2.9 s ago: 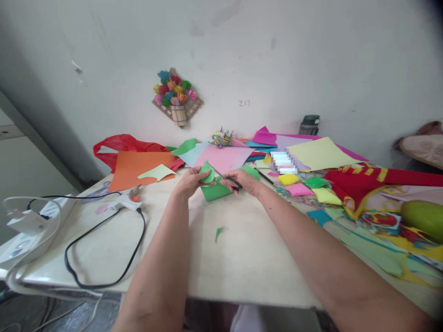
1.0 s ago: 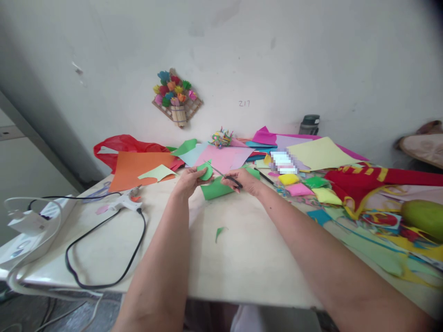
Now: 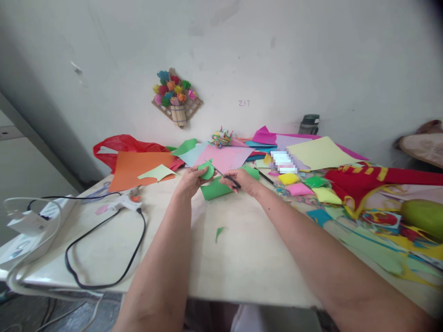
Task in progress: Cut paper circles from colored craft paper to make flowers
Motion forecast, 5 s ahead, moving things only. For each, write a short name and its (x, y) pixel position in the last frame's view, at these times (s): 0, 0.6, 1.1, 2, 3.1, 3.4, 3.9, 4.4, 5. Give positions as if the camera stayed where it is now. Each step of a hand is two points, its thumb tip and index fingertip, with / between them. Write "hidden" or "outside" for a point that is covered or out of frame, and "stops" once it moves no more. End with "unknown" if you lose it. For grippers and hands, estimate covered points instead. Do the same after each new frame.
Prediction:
left hand: (209, 169)/(209, 169) (208, 168)/(209, 168) (210, 170)/(211, 170) (207, 170)/(208, 170) (209, 171)/(210, 172) (210, 172)/(208, 169) (211, 173)/(211, 173) (212, 173)/(207, 177) (213, 172)/(209, 178)

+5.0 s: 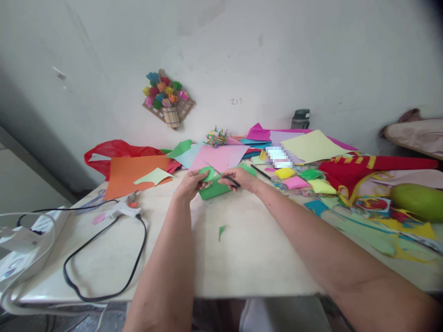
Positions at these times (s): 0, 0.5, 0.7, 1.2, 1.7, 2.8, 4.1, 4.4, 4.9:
black-handled scissors: (224, 176) (224, 177) (224, 177) (223, 177) (223, 177) (224, 177) (227, 170) (226, 168) (228, 163)
green paper circle: (206, 173) (206, 174) (206, 174) (205, 174) (205, 174) (203, 175) (205, 168) (206, 166) (215, 170)
left hand: (211, 172)/(207, 179) (210, 172)/(206, 178) (210, 172)/(206, 178) (210, 171)/(207, 177) (210, 171)/(207, 178) (209, 173)/(205, 178) (202, 167)/(203, 166) (201, 165)/(205, 165) (207, 168)/(214, 165)
right hand: (219, 182)/(222, 182) (220, 184)/(223, 182) (220, 184)/(224, 183) (219, 184)/(222, 183) (219, 184)/(222, 183) (220, 184)/(222, 184) (220, 175)/(224, 175) (219, 177)/(221, 170) (219, 168)/(222, 163)

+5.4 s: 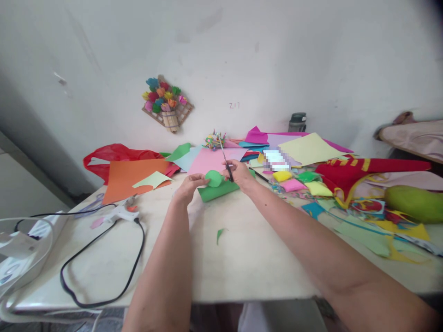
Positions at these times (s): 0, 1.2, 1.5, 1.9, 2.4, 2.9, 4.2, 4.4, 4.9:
black-handled scissors: (227, 165) (224, 169) (218, 175) stops
green paper circle: (214, 178) (204, 174) stops
left hand: (210, 181)/(206, 182) (209, 173)/(207, 173) (207, 170)/(207, 170) stops
right hand: (219, 172)/(222, 165) (214, 174)/(217, 168) (211, 179)/(215, 180) (212, 181)/(216, 182) stops

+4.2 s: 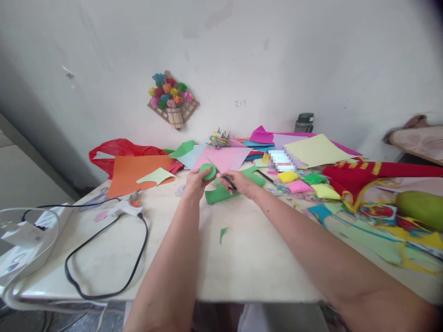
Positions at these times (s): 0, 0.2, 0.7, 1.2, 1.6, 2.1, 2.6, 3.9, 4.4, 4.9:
black-handled scissors: (223, 176) (223, 177) (222, 175) (222, 176) (222, 176) (222, 176) (223, 177) (233, 166) (237, 165) (240, 165)
green paper circle: (208, 172) (208, 172) (207, 173) (207, 172) (207, 172) (207, 172) (206, 172) (213, 169) (227, 175) (227, 176)
left hand: (212, 169)/(211, 167) (213, 169)/(211, 167) (211, 168)/(210, 167) (211, 168)/(209, 167) (212, 168)/(209, 167) (211, 168)/(209, 167) (210, 168)/(208, 166) (210, 169)/(210, 171) (224, 171)/(222, 175) (226, 171)/(223, 176)
right hand: (217, 182)/(221, 181) (217, 183)/(221, 181) (219, 181)/(222, 183) (219, 181)/(223, 183) (217, 181)/(223, 183) (219, 182)/(222, 182) (219, 184)/(221, 181) (227, 178)/(228, 168) (230, 171)/(232, 165) unknown

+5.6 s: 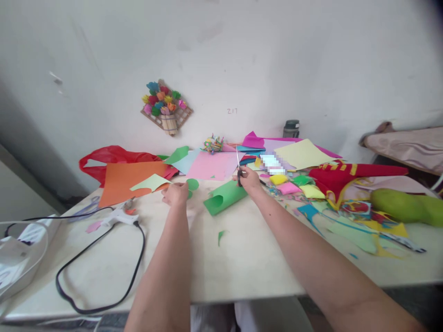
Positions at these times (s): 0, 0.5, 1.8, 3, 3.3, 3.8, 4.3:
black-handled scissors: (239, 170) (237, 172) (232, 170) (228, 159) (229, 156) (208, 170) (212, 176)
green paper sheet: (226, 196) (226, 196) (232, 187) (205, 169) stops
green paper circle: (192, 185) hidden (186, 194) stops
red paper sheet: (170, 172) (170, 172) (170, 172) (170, 172) (168, 166) (163, 152) (177, 134)
left hand: (188, 184)/(186, 186) (193, 182)/(189, 187) (224, 174)/(222, 178) (168, 177)/(172, 176) (163, 171)/(166, 167) (155, 157)/(154, 147) (160, 149)/(157, 138)
right hand: (232, 176)/(235, 170) (231, 179)/(234, 174) (233, 178)/(234, 169) (224, 162)/(227, 159) (226, 160)/(230, 156) (208, 174)/(209, 168) (211, 174)/(211, 175)

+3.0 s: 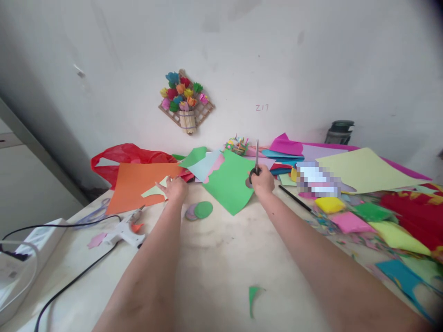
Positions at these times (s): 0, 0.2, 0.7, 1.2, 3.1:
black-handled scissors: (256, 168) (259, 164) (231, 180) (235, 187) hidden
red paper sheet: (186, 174) (184, 170) (179, 154) (197, 134) (266, 195)
left hand: (183, 183)/(187, 181) (178, 175)/(181, 171) (169, 161)/(169, 148) (176, 151)/(174, 138) (236, 187)/(250, 196)
right hand: (251, 171)/(255, 167) (255, 170)/(259, 163) (231, 185)/(232, 177) (234, 185)/(234, 186) (289, 198)/(292, 196)

